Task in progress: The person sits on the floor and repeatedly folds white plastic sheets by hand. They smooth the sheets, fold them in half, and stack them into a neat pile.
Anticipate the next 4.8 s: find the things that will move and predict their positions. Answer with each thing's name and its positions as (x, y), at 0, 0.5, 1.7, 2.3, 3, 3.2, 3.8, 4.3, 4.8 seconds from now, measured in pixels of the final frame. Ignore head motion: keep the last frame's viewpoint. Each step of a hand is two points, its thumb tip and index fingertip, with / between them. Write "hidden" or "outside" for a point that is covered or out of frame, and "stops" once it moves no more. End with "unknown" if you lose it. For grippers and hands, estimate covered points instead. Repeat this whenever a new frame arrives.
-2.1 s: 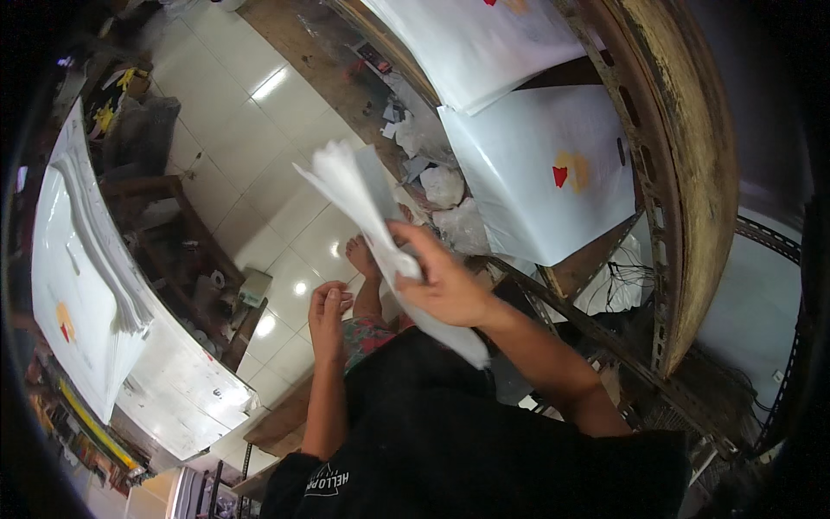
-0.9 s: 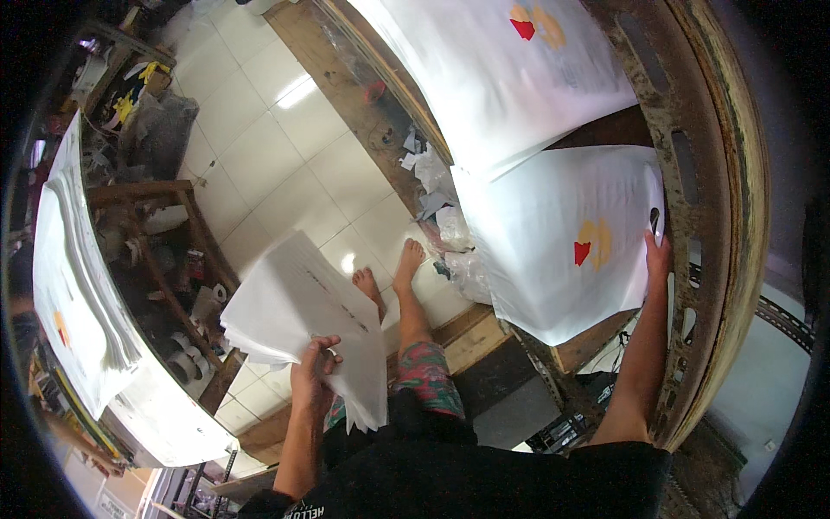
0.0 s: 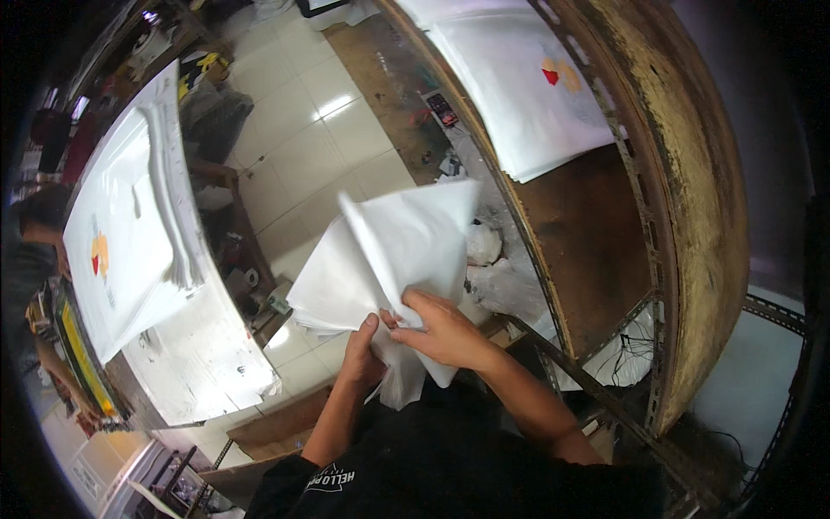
bundle of white printed plastic bags: (348, 288) (319, 301) (356, 265) (360, 251) (354, 251) (357, 247) (339, 231) (316, 201) (320, 238)
thin stack of white printed bags: (412, 247) (332, 261) hidden hidden hidden hidden hidden hidden hidden
thin stack of white printed bags: (532, 91) (532, 91) (532, 91) (541, 106) (529, 104) (523, 97) (480, 86) (393, 198) hidden
left hand: (373, 315)/(391, 312) (375, 298)/(389, 296) (361, 290)/(368, 294) (352, 281)/(360, 289) (349, 282)/(356, 289) (343, 276)/(351, 282) (356, 248)/(358, 255) (360, 215)/(382, 216) (343, 254)/(359, 256)
right hand: (398, 331)/(402, 308) (391, 306)/(384, 272) (642, 101)/(653, 101) (642, 98)/(652, 92) (629, 93)/(642, 86) (634, 98)/(639, 92) (549, 118)/(549, 101) (375, 222)/(368, 208) (354, 286)/(353, 256)

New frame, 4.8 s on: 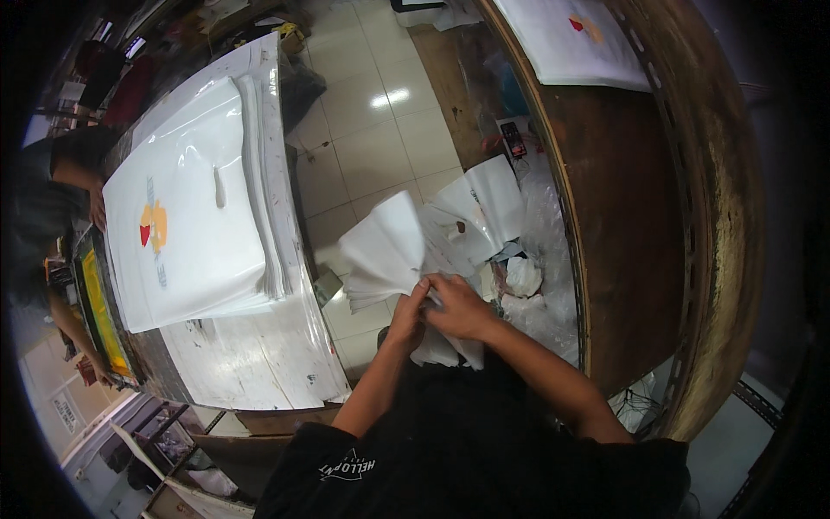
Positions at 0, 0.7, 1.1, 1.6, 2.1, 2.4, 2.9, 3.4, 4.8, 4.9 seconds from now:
bundle of white printed plastic bags: (399, 259) (387, 300) (390, 300) (387, 294) (389, 289) (388, 281) (373, 243) (387, 208) (385, 294) (384, 296)
single white printed plastic bag: (477, 208) (477, 208) (477, 208) (472, 209) (469, 219) (469, 209) (471, 205) (447, 187) hidden hidden
left hand: (421, 281)/(430, 281) (384, 333)/(387, 340) (384, 343)/(390, 346) (386, 339)/(392, 345) (389, 331)/(394, 336) (390, 319)/(395, 323) (390, 257)/(399, 265) (454, 262)/(443, 245) (367, 334)/(364, 336) (367, 335)/(363, 337)
right hand: (427, 313)/(429, 283) (460, 246)/(476, 231) (443, 239)/(465, 214) (461, 235)/(471, 231) (469, 229)/(473, 227) (468, 227)/(470, 225) (484, 246)/(478, 241) (452, 250)/(444, 242) (484, 245)/(494, 242) (484, 243)/(495, 241)

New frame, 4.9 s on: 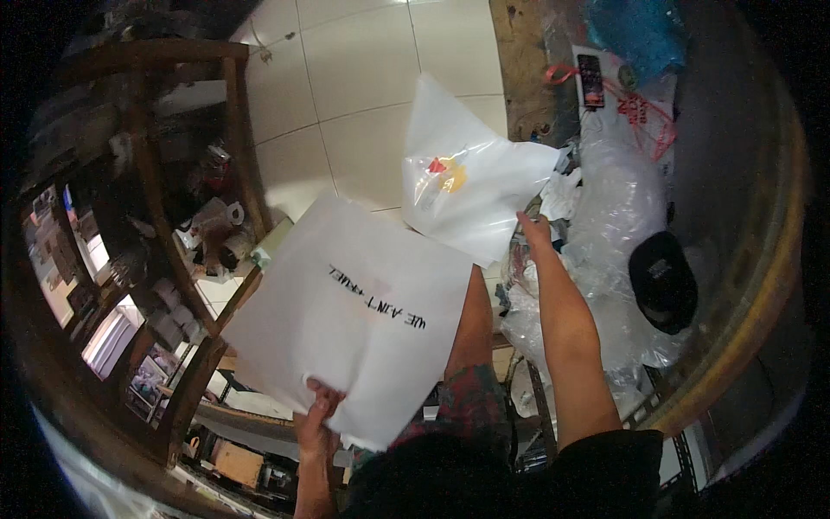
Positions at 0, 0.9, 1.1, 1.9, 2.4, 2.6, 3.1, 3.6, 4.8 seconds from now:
bundle of white printed plastic bags: (353, 315) (338, 313) (320, 329) (251, 374) (173, 275) (132, 200) outside (271, 79) (353, 19)
single white printed plastic bag: (469, 175) (506, 149) (489, 157) hidden hidden hidden hidden hidden hidden
left hand: (322, 391)/(318, 380) (351, 391)/(344, 385) (354, 399)/(356, 399) (276, 418)/(377, 299) (237, 166)/(268, 170) outside/(251, 18) outside (198, 150)/(222, 165) (251, 104)/(267, 112)
right hand: (517, 214)/(531, 211) (504, 206)/(493, 201) (490, 226)/(492, 190) (397, 440)/(347, 393) (488, 441)/(430, 314) (533, 392)/(518, 178) unknown

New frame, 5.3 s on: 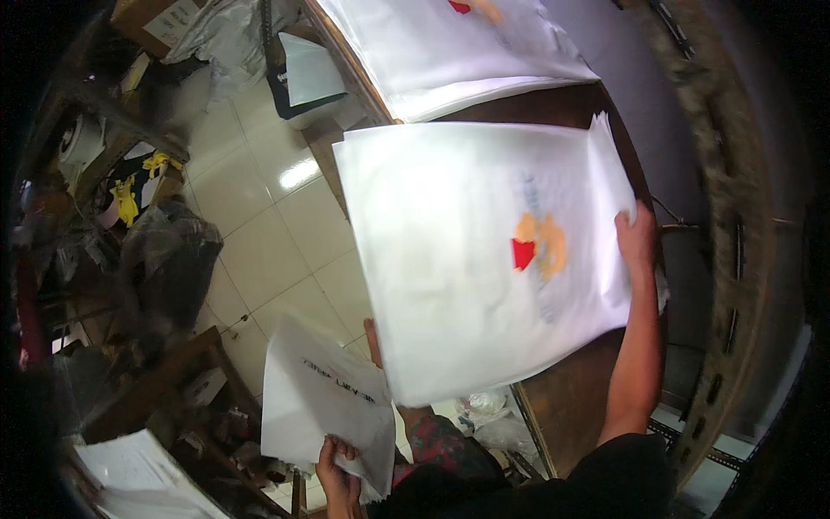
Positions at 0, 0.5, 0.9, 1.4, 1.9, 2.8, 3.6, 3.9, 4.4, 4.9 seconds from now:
bundle of white printed plastic bags: (327, 402) (294, 432) (289, 452) (270, 458) (273, 406) (267, 301) (261, 281) (256, 289) (247, 281) (189, 266)
thin stack of white printed bags: (486, 253) (430, 353) (351, 411) hidden hidden hidden hidden hidden hidden hidden
thin stack of white printed bags: (454, 49) (454, 49) (454, 49) (454, 49) (454, 49) (454, 49) (408, 24) (397, 15) outside (277, 15)
left hand: (325, 439)/(335, 444) (331, 450)/(339, 443) (335, 456)/(355, 430) (305, 441)/(321, 439) (271, 409)/(277, 410) (248, 354)/(263, 356) (237, 330)/(248, 334) (234, 337)/(244, 339) (227, 321)/(232, 336) (205, 284)/(218, 288)
right hand: (623, 211)/(629, 205) (443, 401)/(435, 366) (365, 482)/(343, 457) (349, 504)/(337, 490) (497, 48)/(498, 47) (572, 41)/(578, 43) (572, 44)/(580, 45) (572, 41)/(581, 34) (573, 41)/(585, 41) (443, 17)/(449, 11)

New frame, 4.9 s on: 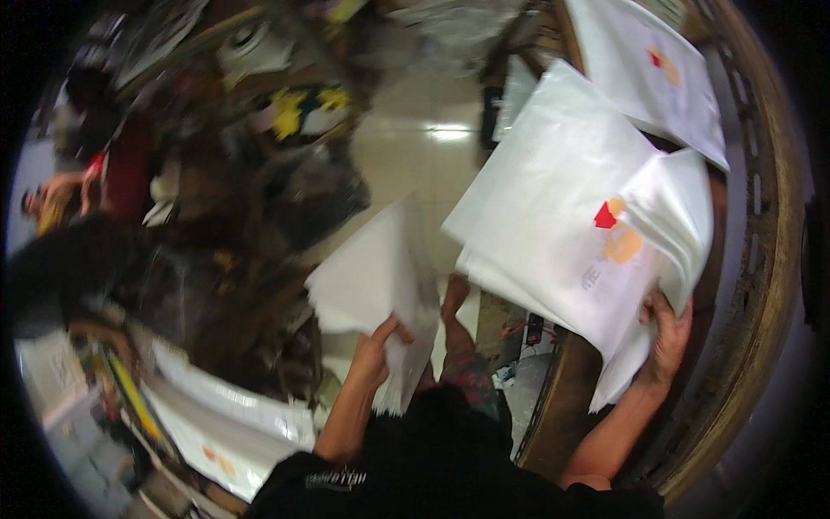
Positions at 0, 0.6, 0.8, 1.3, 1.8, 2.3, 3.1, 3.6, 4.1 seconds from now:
bundle of white printed plastic bags: (380, 292) (337, 309) (330, 313) (340, 289) (379, 235) (402, 213) (401, 202) (398, 220) (361, 220)
thin stack of white printed bags: (577, 221) (387, 256) (390, 298) hidden hidden hidden hidden hidden hidden
thin stack of white printed bags: (648, 71) (648, 71) (648, 71) (648, 71) (648, 71) (648, 71) (623, 66) (618, 45) outside
left hand: (393, 319)/(399, 321) (362, 314)/(391, 297) (352, 308)/(385, 295) (358, 276)/(368, 275) (365, 269)/(375, 276) (364, 239)/(364, 252) (368, 234)/(373, 243) (366, 251)/(371, 256) (372, 246)/(378, 254)
right hand: (653, 297)/(662, 273) (390, 347)/(384, 289) (380, 359)/(367, 310) (380, 325)/(372, 285) (702, 103)/(705, 102) (719, 121)/(727, 128) (716, 117)/(720, 121) (719, 110)/(725, 116) (654, 62)/(653, 49)

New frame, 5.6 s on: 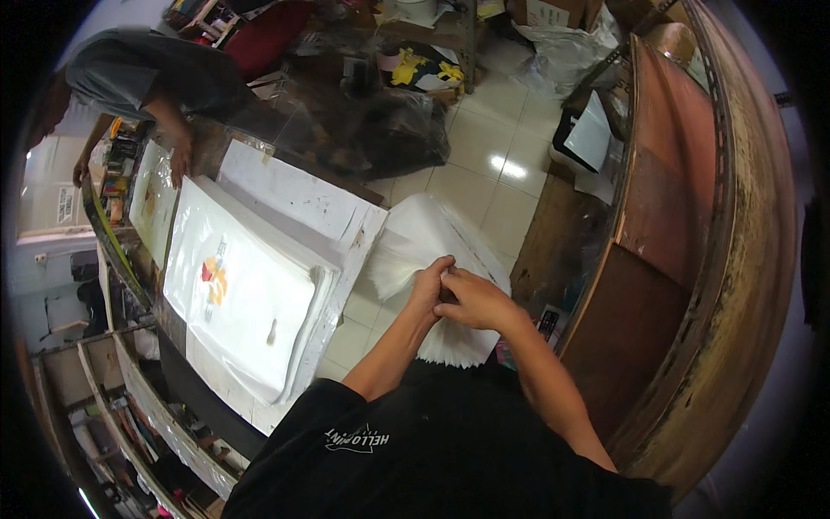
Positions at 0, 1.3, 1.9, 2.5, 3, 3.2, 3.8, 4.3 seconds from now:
bundle of white printed plastic bags: (438, 266) (406, 343) (436, 261) (443, 280) (427, 296) (428, 296) (417, 306) (422, 303)
left hand: (446, 258)/(455, 268) (411, 386)/(414, 373) (440, 288)/(443, 283) (430, 334)/(429, 333) (416, 340)/(416, 337) (412, 345)/(413, 340) (397, 356)/(390, 344) (398, 338)/(383, 340)
right hand: (437, 310)/(444, 296) (444, 379)/(443, 375) (476, 292)/(476, 289) (448, 338)/(445, 332) (454, 277)/(456, 263) (455, 254)/(462, 236) (450, 266)/(461, 256) (455, 267)/(468, 258)

